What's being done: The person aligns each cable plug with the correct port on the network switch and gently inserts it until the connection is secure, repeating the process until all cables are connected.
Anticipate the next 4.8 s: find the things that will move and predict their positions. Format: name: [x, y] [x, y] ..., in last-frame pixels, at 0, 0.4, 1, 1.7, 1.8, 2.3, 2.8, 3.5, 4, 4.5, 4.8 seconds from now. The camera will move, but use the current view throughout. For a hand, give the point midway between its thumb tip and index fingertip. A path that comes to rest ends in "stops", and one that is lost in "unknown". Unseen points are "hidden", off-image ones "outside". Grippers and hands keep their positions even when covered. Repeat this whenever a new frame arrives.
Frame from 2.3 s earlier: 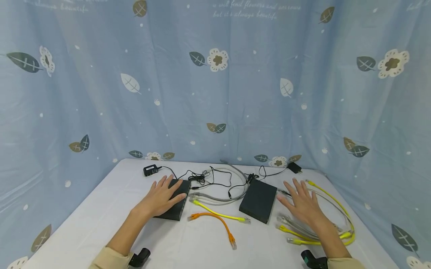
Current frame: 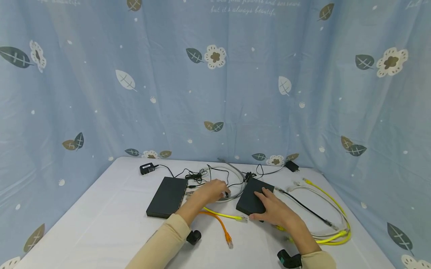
left hand: [225, 197] [225, 196] [225, 195] [223, 198] [222, 198] [230, 199] [233, 199] [236, 201] [234, 200] [236, 202] [237, 203]

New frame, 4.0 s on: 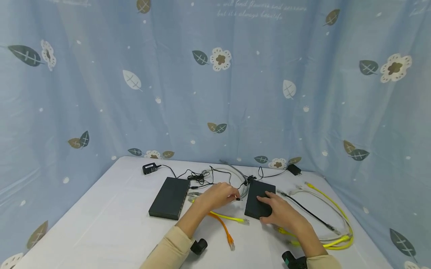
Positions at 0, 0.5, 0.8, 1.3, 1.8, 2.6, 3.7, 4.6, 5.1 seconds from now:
left hand: [236, 202] [238, 204] [239, 204] [240, 207] [241, 208] [241, 207] [244, 209] stops

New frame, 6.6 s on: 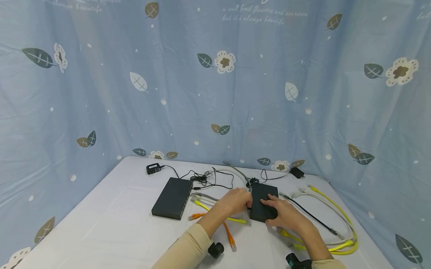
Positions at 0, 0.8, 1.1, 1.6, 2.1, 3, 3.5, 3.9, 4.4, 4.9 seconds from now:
black ethernet cable: [312, 214] [312, 214] [312, 214] [312, 214] [312, 214] [300, 206] [307, 210] [312, 210] [315, 211] [317, 212]
left hand: [247, 209] [252, 211] [259, 213] [274, 208] [275, 212] [272, 215] stops
right hand: [263, 214] [260, 213] [262, 211] [281, 207] [303, 204] [295, 209] [292, 204] [294, 202] stops

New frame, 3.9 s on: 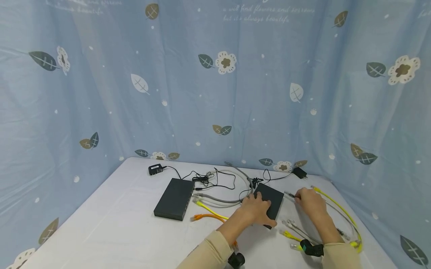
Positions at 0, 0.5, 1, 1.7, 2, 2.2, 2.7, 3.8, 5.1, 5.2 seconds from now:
black ethernet cable: [315, 211] [317, 211] [319, 212] [321, 217] [320, 217] [319, 217] [318, 218] stops
right hand: [296, 202] [299, 200] [299, 203] [299, 209] [298, 210] [297, 210] stops

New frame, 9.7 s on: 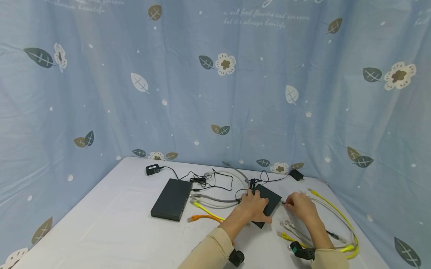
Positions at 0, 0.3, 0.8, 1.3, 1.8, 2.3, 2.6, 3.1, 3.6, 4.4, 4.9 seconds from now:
black ethernet cable: [311, 220] [310, 220] [310, 220] [310, 219] [311, 218] [310, 219] [287, 203] stops
right hand: [287, 208] [287, 209] [286, 208] [287, 207] [288, 206] [289, 208] [291, 212] [291, 217] [290, 224] [291, 226] [290, 228]

